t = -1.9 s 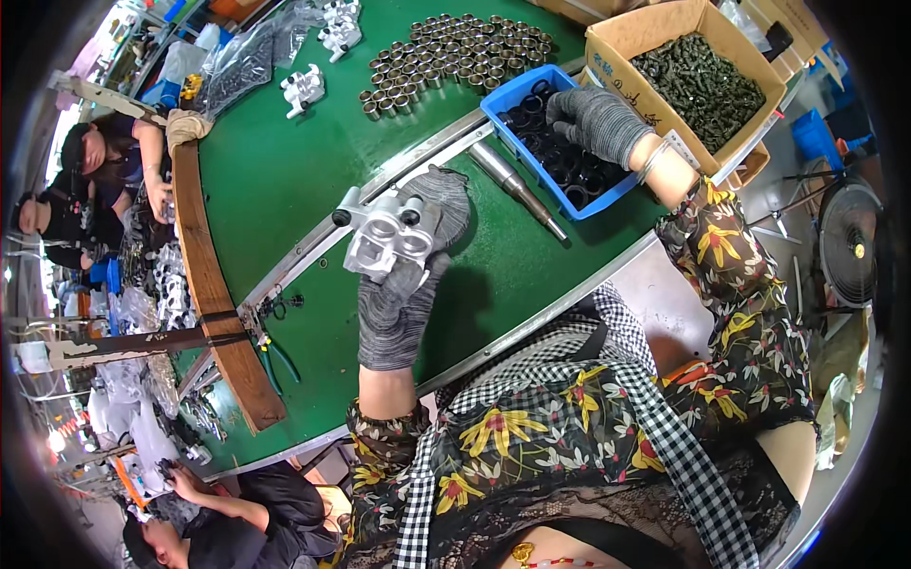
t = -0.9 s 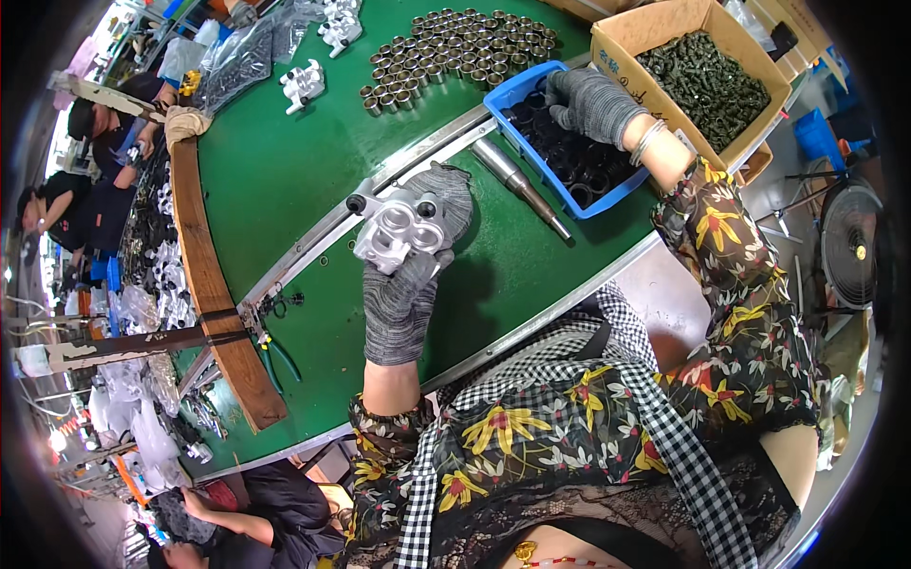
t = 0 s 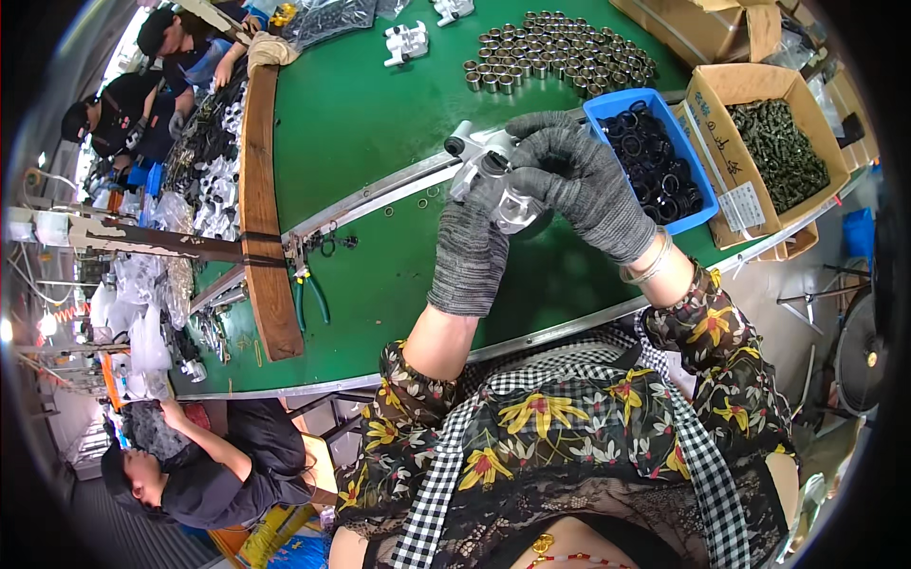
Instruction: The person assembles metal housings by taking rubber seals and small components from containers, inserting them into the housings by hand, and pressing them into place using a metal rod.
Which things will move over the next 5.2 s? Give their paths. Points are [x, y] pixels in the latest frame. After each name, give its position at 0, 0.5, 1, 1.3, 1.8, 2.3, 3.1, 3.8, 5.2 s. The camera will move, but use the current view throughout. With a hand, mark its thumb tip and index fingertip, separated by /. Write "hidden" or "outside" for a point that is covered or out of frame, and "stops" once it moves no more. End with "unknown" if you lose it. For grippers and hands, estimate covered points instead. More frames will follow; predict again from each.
silver twin-bore metal housing: [492, 178] [484, 174] [484, 172] [493, 173] [493, 173] [514, 198] [499, 209] [482, 174] [463, 156]
black rubber seal ring: hidden hidden hidden hidden hidden hidden hidden [516, 172] [493, 165]
left hand: [492, 166]/[492, 141] [495, 180]/[490, 163] [491, 163]/[475, 142] [506, 172]/[484, 153] [483, 178]/[464, 149] [547, 232]/[493, 178] [472, 197]/[490, 179] [503, 193]/[501, 155] [490, 149]/[465, 118]
right hand: [518, 185]/[523, 163] [513, 194]/[513, 170] [491, 187]/[514, 161] [490, 167]/[521, 157] [514, 192]/[531, 169] [518, 195]/[526, 172] [637, 136]/[637, 125] [536, 188]/[537, 173] [504, 178]/[519, 160]

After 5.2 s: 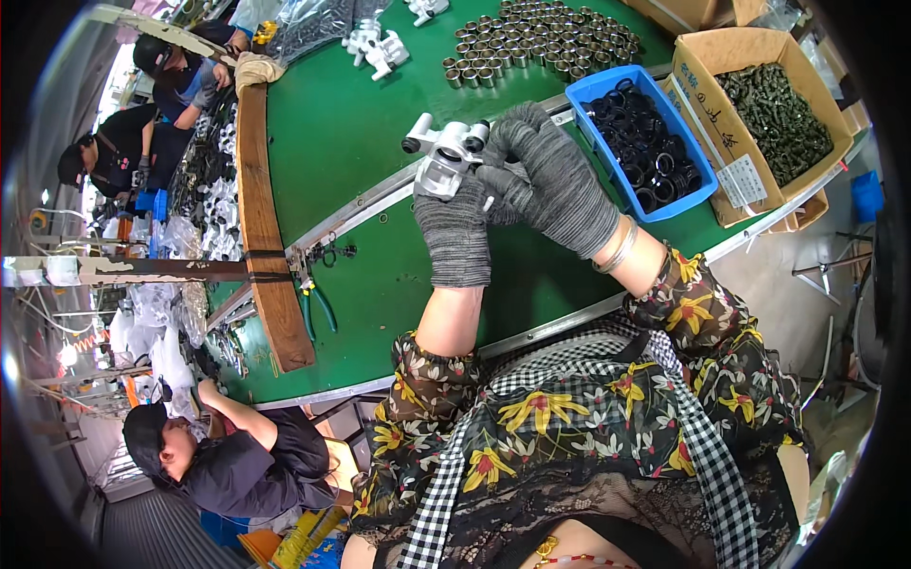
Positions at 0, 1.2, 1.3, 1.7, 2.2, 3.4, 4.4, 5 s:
silver twin-bore metal housing: [447, 158] [501, 206] [510, 228] [516, 217] [487, 188] [505, 182] [479, 161] [485, 162]
left hand: [473, 148]/[446, 119] [544, 242]/[479, 173] [547, 245]/[520, 179] [545, 245]/[520, 172] [473, 169]/[491, 154] [520, 217]/[471, 159] [514, 191]/[473, 143] [510, 190]/[469, 138]
right hand: [487, 177]/[500, 158] [515, 208]/[507, 182] [503, 200]/[491, 190] [512, 196]/[501, 192] [643, 197]/[639, 177] [532, 69]/[538, 61] [509, 165]/[492, 166] [516, 148]/[491, 148]

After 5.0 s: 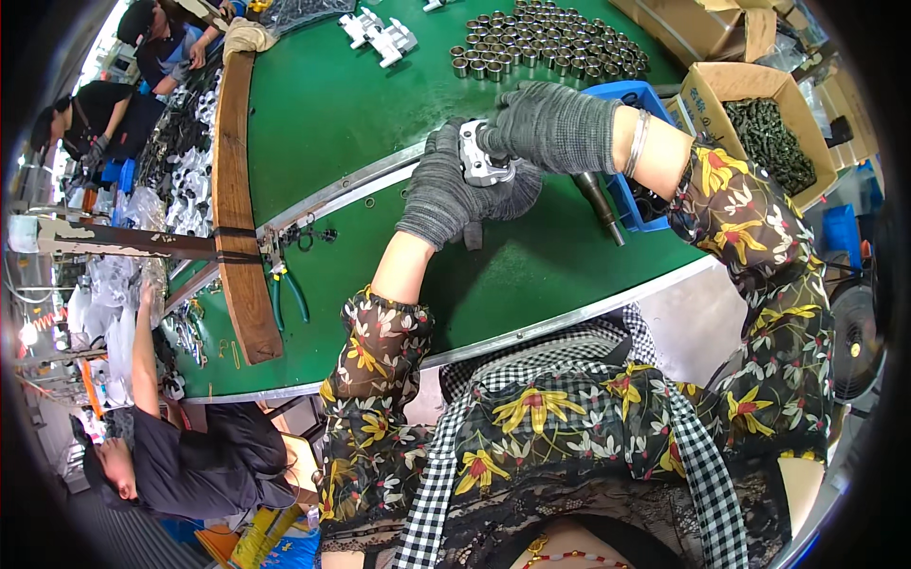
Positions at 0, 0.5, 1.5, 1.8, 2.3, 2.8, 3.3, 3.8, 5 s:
silver twin-bore metal housing: [484, 154] [489, 150] [485, 155] [488, 157] [483, 165] [485, 160] [481, 158] [484, 177] [476, 157]
tapered steel pressing rod: [596, 196] [566, 157] [487, 105] [483, 105] [475, 100] [492, 115] [514, 98] [465, 124] [497, 123]
left hand: [508, 186]/[469, 128] [521, 176]/[477, 126] [523, 184]/[468, 125] [525, 189]/[471, 124] [512, 167]/[480, 133] [487, 145]/[481, 132] [457, 130]/[477, 125] [508, 176]/[477, 135] [439, 126]/[479, 123]
right hand: [523, 143]/[497, 139] [542, 138]/[540, 116] [429, 17]/[431, 41] [433, 27]/[430, 52] [422, 54]/[429, 75] [436, 46]/[429, 71] outside/[473, 42] [399, 98]/[407, 103] [470, 73]/[463, 112]

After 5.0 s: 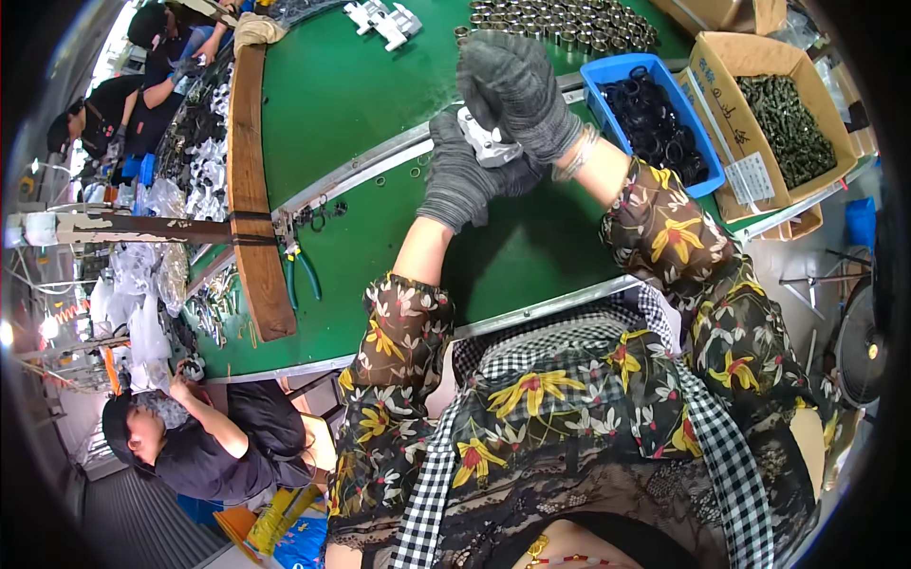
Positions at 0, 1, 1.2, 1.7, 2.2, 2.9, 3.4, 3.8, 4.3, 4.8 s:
silver twin-bore metal housing: [487, 139] [464, 150] [477, 150] [464, 160] [467, 159] [457, 166] [480, 166] [460, 173] [461, 171] [454, 167]
tapered steel pressing rod: [495, 102] [581, 153] stops
small dark metal screw: hidden hidden hidden hidden hidden [803, 86] [510, 130] [495, 142] [488, 137] [486, 140]
left hand: [449, 110]/[490, 106] [486, 183]/[464, 148] [513, 159]/[465, 136] [500, 166]/[451, 152] [493, 167]/[457, 140] [441, 129]/[461, 128] [479, 187]/[464, 144] [461, 180]/[443, 152] [474, 183]/[436, 157] [487, 195]/[428, 158]
right hand: [465, 55]/[464, 93] [763, 134]/[755, 117] [833, 128]/[835, 121] [796, 107]/[795, 101] [795, 107]/[790, 95] [820, 101]/[811, 78] [532, 151]/[529, 121] [518, 157]/[507, 130] [512, 162]/[497, 134] [492, 124]/[500, 164]

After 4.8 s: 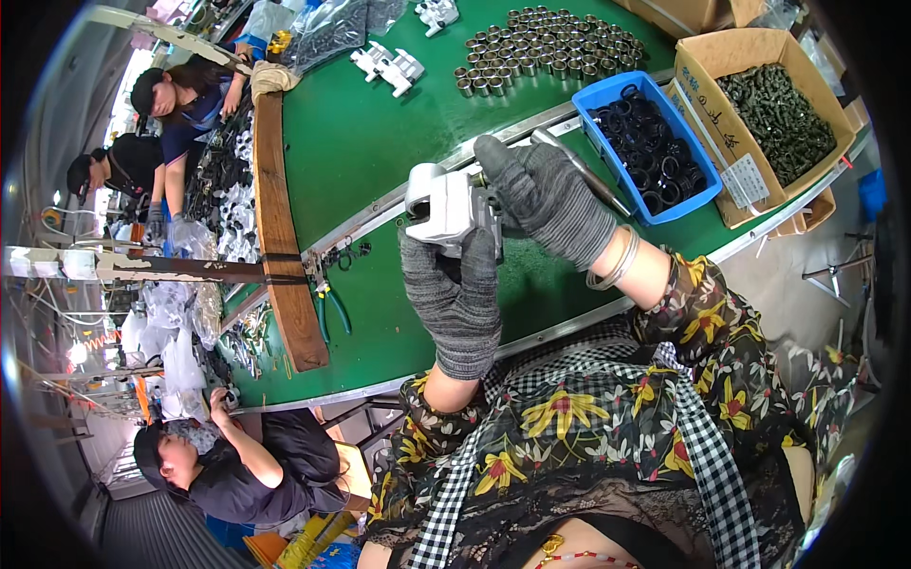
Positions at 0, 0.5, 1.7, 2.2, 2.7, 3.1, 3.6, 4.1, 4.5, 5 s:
silver twin-bore metal housing: [448, 209] [429, 211] [242, 171] hidden hidden hidden hidden hidden hidden hidden
silver twin-bore metal housing: [373, 61] [373, 61] [373, 61] [373, 61] [373, 61] [382, 72] [344, 85] [505, 140] [513, 188] [511, 265]
left hand: [478, 232]/[427, 202] [438, 230]/[412, 200] [263, 160]/[264, 169] [270, 143]/[260, 155] [364, 59]/[336, 52] [385, 69]/[366, 66] [343, 78]/[347, 79] [510, 164]/[473, 134] [426, 157]/[493, 152] [479, 248]/[536, 229]
right hand: [479, 166]/[495, 199] [466, 211]/[473, 198] [534, 273]/[542, 271] [599, 298]/[612, 304] [607, 281]/[618, 284] [598, 278]/[612, 280] [598, 280]/[610, 281] [542, 177]/[545, 151] [554, 177]/[538, 172] [529, 152]/[526, 149]

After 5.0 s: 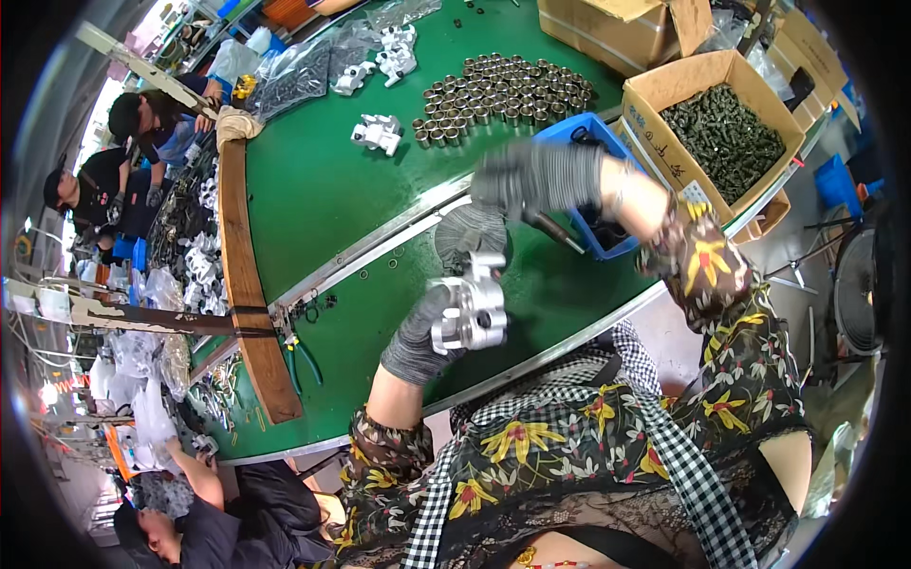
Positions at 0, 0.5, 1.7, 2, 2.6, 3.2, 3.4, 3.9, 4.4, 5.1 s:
silver twin-bore metal housing: [471, 307] [429, 290] [446, 231] [446, 225] [439, 229] [458, 229] [457, 223] [460, 230] [477, 239] [475, 288]
left hand: [441, 295]/[492, 272] [410, 279]/[427, 253] [433, 228]/[444, 208] [444, 226]/[450, 214] [440, 222]/[428, 196] [448, 213]/[446, 193] [447, 216]/[446, 214] [461, 225]/[445, 203] [504, 264]/[461, 226] [482, 290]/[453, 258]
right hand: [481, 201]/[478, 197] [574, 144]/[573, 131] [469, 238]/[474, 222] [468, 243]/[470, 224] [458, 237]/[450, 216] [462, 226]/[480, 208] [476, 226]/[480, 199] [473, 228]/[483, 200] [476, 248]/[476, 211] [486, 283]/[475, 233]

